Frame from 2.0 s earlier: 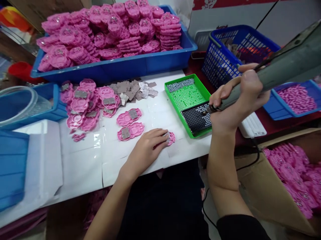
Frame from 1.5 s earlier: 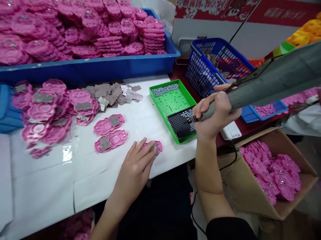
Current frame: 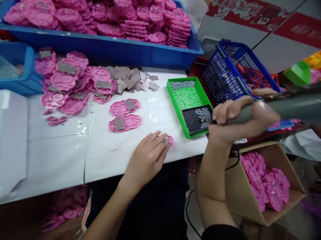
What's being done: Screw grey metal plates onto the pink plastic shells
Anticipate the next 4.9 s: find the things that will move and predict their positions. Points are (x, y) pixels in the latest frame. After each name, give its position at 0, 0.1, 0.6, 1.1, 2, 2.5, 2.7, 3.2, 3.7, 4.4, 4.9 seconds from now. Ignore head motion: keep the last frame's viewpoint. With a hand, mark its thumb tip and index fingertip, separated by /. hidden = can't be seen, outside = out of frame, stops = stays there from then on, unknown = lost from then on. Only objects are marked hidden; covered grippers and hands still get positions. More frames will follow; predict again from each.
grey electric screwdriver: (278, 109) (264, 131) (240, 130) (229, 123) (213, 124) (228, 122) (277, 100) (275, 75) (272, 74) (269, 78) (271, 74)
pink plastic shell: (162, 142) (162, 143) (162, 142) (163, 141) (161, 142) (162, 142) (162, 143) (162, 147) (162, 147) (164, 148) (164, 150)
grey metal plate: (167, 141) (166, 141) (166, 142) (166, 141) (165, 141) (166, 141) (166, 142) (165, 145) (166, 145) (166, 148) (166, 150)
left hand: (166, 149)/(170, 143) (165, 148)/(170, 143) (166, 147)/(169, 139) (166, 147)/(169, 140) (164, 146)/(170, 139) (165, 146)/(170, 139) (165, 147)/(169, 140) (162, 153)/(170, 148) stops
right hand: (247, 101)/(248, 95) (235, 124)/(237, 111) (214, 129)/(210, 117) (205, 127)/(204, 118) (180, 129)/(183, 124) (201, 126)/(199, 115) (246, 93)/(248, 88) (236, 81)/(234, 81) (234, 82)/(233, 80) (237, 79)/(234, 82) (234, 80)/(234, 83)

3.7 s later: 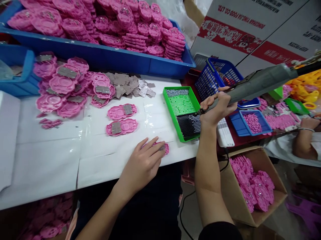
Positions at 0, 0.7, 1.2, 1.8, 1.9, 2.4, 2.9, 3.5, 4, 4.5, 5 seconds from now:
grey electric screwdriver: (251, 88) (249, 90) (250, 87) (229, 128) (223, 123) (220, 120) (219, 124) (219, 124) (220, 124) (223, 129) (217, 131)
left hand: (159, 156)/(166, 152) (161, 154)/(167, 150) (162, 155)/(167, 150) (161, 151)/(166, 134) (161, 151)/(167, 135) (161, 151)/(166, 134) (161, 150)/(165, 134) (162, 151)/(164, 139) (162, 152)/(164, 143) (161, 156)/(165, 139) (161, 154)/(166, 142)
right hand: (222, 92)/(221, 91) (224, 90)/(222, 92) (222, 91)/(222, 93) (190, 130)/(189, 126) (188, 125)/(187, 121) (188, 122)/(188, 119) (187, 126)/(187, 120) (189, 127)/(189, 117) (191, 126)/(189, 119) (194, 129)/(192, 121) (191, 129)/(190, 122)

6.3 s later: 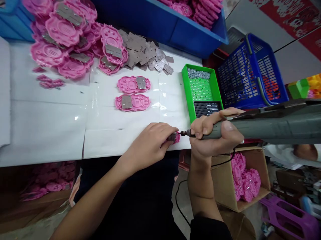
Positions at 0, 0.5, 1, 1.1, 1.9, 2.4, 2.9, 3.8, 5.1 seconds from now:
grey electric screwdriver: (261, 127) (263, 120) outside outside (310, 95) (309, 95) (306, 106) (296, 141) (290, 138)
pink plastic shell: (171, 138) (171, 138) (168, 135) (168, 135) (174, 144) (171, 144) stops
left hand: (171, 140)/(180, 134) (169, 140)/(178, 135) (173, 138)/(174, 136) (174, 138)/(173, 136) (173, 138)/(179, 132) (172, 138)/(178, 132) (175, 141)/(178, 138) (174, 140)/(177, 141) (173, 140)/(176, 142)
right hand: (225, 120)/(225, 111) (211, 114)/(209, 111) (313, 114)/(299, 112) (299, 104)/(287, 106) (266, 94)/(264, 94) (266, 93)/(263, 96) unknown

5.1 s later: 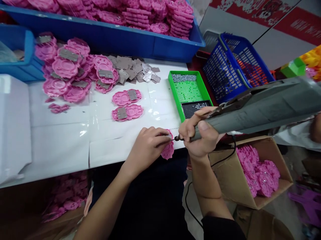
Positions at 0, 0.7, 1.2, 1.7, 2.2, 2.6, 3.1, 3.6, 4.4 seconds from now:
grey electric screwdriver: (248, 115) (234, 108) (232, 110) (280, 118) (290, 62) (273, 62) (303, 113) outside (272, 131)
left hand: (168, 140)/(172, 142) (168, 139)/(171, 139) (167, 139)/(170, 140) (168, 141)/(172, 137) (160, 138)/(172, 137) (169, 141)/(172, 135) (172, 136)/(176, 132) (183, 144)/(185, 142) (176, 140)/(175, 142)
right hand: (201, 117)/(200, 114) (191, 116)/(192, 112) (188, 120)/(189, 113) (280, 103)/(273, 100) (252, 70)/(241, 73) (240, 69)/(232, 72) (248, 108)/(241, 102) (272, 132)/(266, 122) (224, 127)/(225, 120)

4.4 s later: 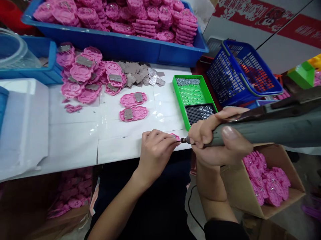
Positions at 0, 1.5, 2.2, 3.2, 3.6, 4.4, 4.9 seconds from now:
grey electric screwdriver: (266, 130) (230, 105) (278, 98) outside outside outside outside
pink plastic shell: (170, 140) (166, 139) (166, 142) (194, 151) stops
left hand: (178, 141)/(177, 143) (172, 145)/(171, 129) (173, 144)/(173, 137) (220, 136)/(211, 122) (221, 137)/(212, 118) (203, 142)/(196, 118) (201, 142)/(194, 118)
right hand: (223, 127)/(224, 120) (190, 109)/(192, 108) (246, 93)/(244, 90) (276, 119)/(282, 117) (274, 117)/(283, 115) (274, 123)/(283, 121) (271, 121)/(280, 118)

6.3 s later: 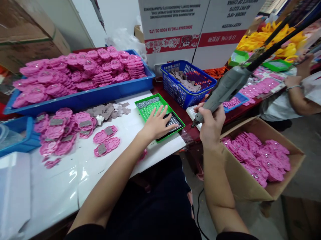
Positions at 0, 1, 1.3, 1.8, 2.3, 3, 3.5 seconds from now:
left hand: (178, 126)/(171, 115) (165, 132)/(159, 121) (162, 132)/(158, 122) (162, 131)/(161, 121) (165, 130)/(165, 120) (165, 129)/(167, 122) (172, 131)/(174, 122)

